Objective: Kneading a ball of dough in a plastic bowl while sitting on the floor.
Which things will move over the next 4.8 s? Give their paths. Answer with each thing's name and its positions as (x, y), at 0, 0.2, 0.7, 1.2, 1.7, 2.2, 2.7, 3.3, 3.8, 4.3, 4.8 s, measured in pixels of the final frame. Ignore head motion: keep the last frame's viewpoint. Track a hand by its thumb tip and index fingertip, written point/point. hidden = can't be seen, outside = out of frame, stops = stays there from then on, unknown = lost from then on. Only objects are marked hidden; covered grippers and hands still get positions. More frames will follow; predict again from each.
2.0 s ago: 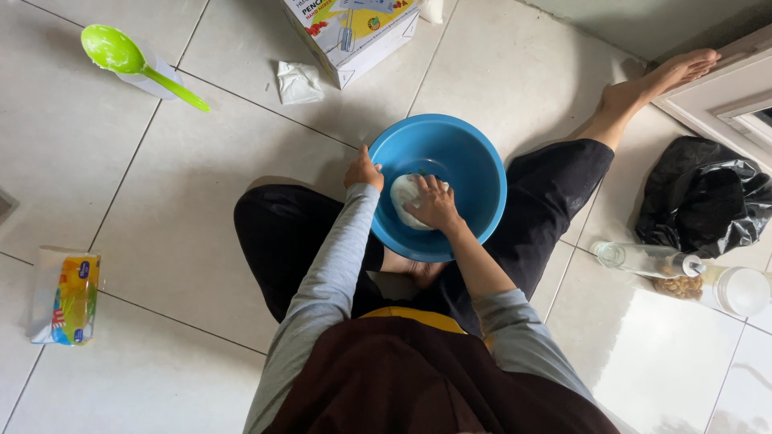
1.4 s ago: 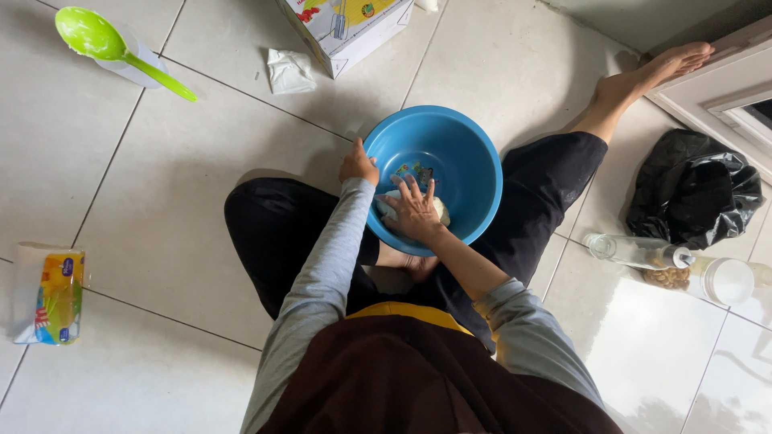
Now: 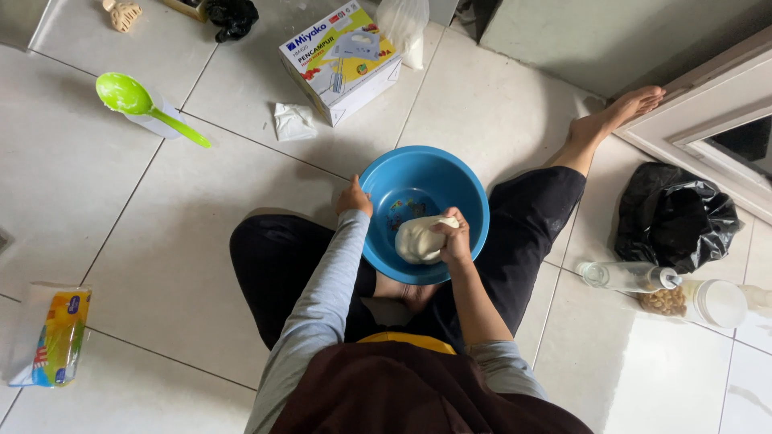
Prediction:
ball of white dough: (422, 239) (433, 219) (406, 215) (406, 222) (404, 227) (417, 247) (403, 245) (407, 211) (402, 211) (405, 213) (393, 237)
left hand: (365, 193)/(354, 177) (364, 193)/(354, 176) (374, 186)/(357, 172) (392, 167)/(374, 174) (389, 165)/(371, 177) (387, 166)/(371, 175) (387, 164)/(370, 172) (383, 168)/(365, 175) (379, 182)/(364, 174) (378, 189)/(367, 175) (374, 196)/(363, 185)
right hand: (433, 226)/(449, 216) (460, 215)/(476, 208) (406, 212)/(415, 221) (399, 206)/(413, 207) (376, 229)/(377, 214) (407, 253)/(423, 245) (384, 240)/(396, 229) (405, 219)/(415, 212) (397, 224)/(399, 219) (420, 220)/(421, 201) (386, 231)/(397, 226)

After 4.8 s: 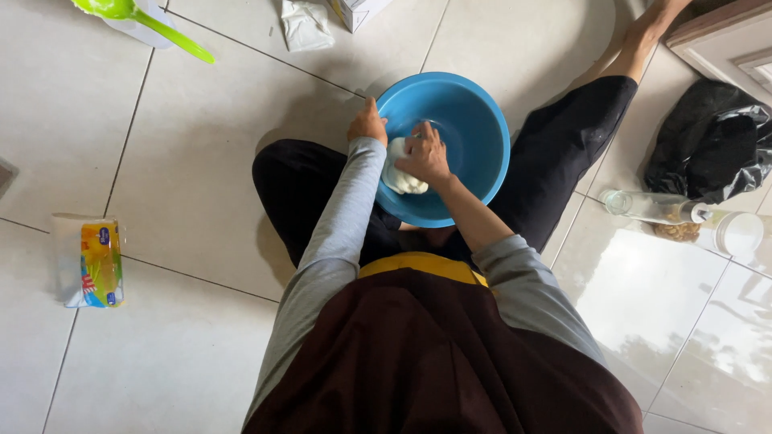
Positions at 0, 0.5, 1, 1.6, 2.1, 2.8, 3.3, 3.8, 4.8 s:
ball of white dough: (405, 168) (402, 174) (416, 163) (416, 153) (412, 161) (410, 184) (404, 159) (425, 156) (410, 164)
left hand: (383, 118)/(371, 104) (380, 120)/(368, 105) (378, 122)/(365, 105) (373, 125)/(360, 109) (374, 118)/(360, 99) (369, 118)/(355, 102) (368, 122)/(355, 106) (365, 116)/(351, 100) (372, 115)/(355, 100)
right hand: (398, 162)/(410, 155) (386, 186)/(399, 155) (406, 141)/(420, 130) (406, 181)/(395, 167) (425, 151)/(423, 141) (403, 205)/(408, 181) (391, 157)/(398, 129) (431, 135)/(441, 133) (416, 179)/(423, 177)

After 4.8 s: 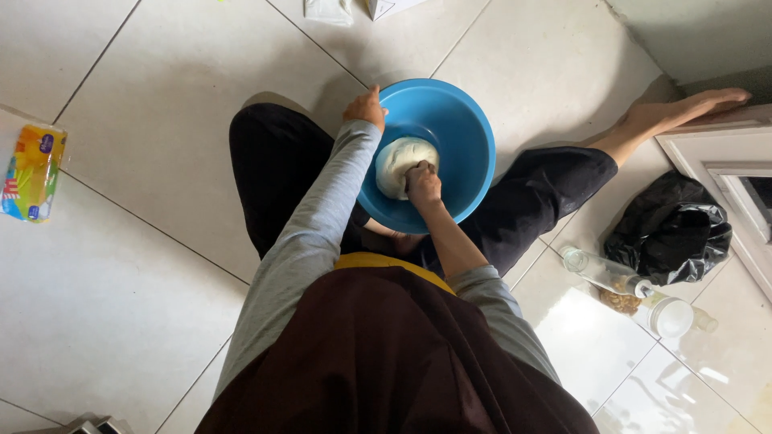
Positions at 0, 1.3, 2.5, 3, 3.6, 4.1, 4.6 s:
ball of white dough: (405, 166) (391, 168) (390, 177) (429, 154) (410, 141) (409, 158) (404, 163)
right hand: (406, 183)/(414, 183) (382, 143)/(401, 145) (385, 165)/(398, 149) (445, 151)/(465, 146) (384, 158)/(400, 129) (408, 185)/(393, 174) (436, 127)/(430, 126)

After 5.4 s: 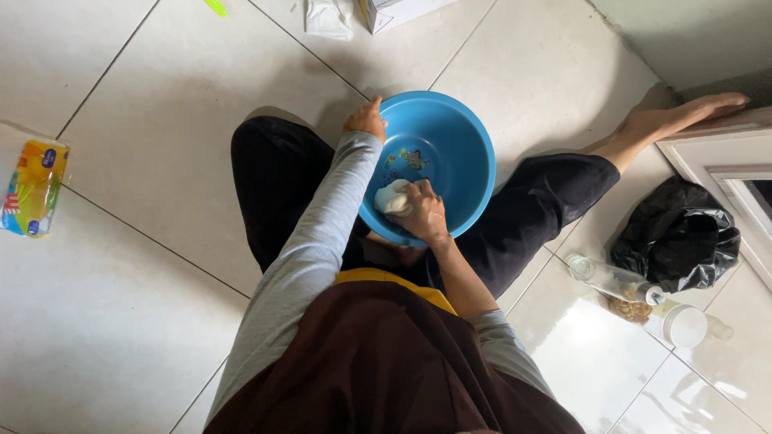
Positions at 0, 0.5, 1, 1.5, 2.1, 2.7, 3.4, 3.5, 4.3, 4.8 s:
ball of white dough: (397, 200) (437, 158) (409, 170) (408, 173) (392, 189) (442, 167) (416, 164) (418, 163) (400, 194) (443, 154)
right hand: (390, 218)/(402, 188) (426, 164)/(457, 154) (401, 206)/(391, 190) (448, 146)/(446, 142) (383, 202)/(398, 166) (439, 172)/(465, 162) (445, 169)/(447, 172) (457, 143)/(455, 143) (398, 211)/(413, 193) (428, 171)/(446, 168)

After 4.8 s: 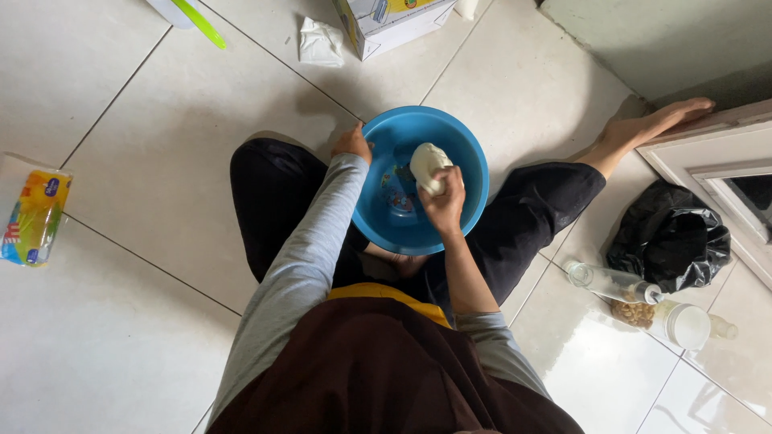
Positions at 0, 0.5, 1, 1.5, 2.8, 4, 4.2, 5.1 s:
ball of white dough: (431, 168) (407, 180) (403, 190) (395, 206) (407, 174) (393, 210) (397, 210) (391, 212)
right hand: (417, 185)/(434, 181) (426, 178)/(427, 166) (406, 172)/(412, 169) (379, 210)/(398, 161) (391, 218)/(382, 204) (385, 220)/(394, 210) (393, 203)/(414, 178) (390, 216)/(403, 195)

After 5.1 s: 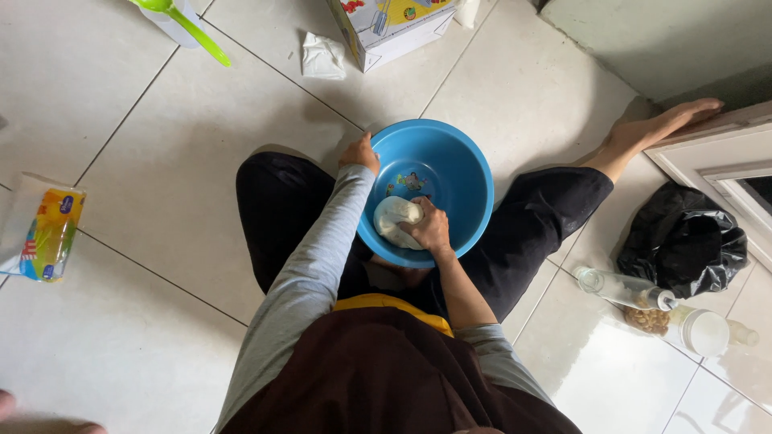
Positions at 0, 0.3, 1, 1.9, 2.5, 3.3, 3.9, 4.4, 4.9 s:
ball of white dough: (399, 222) (430, 196) (400, 188) (404, 198) (409, 227) (417, 204) (428, 207) (410, 192) (422, 223)
right hand: (398, 225)/(410, 204) (434, 196)/(453, 188) (378, 214)/(372, 208) (404, 164)/(414, 167) (399, 242)/(420, 238) (381, 195)/(384, 182) (429, 210)/(436, 188) (371, 188)/(376, 182) (414, 245)/(416, 223)

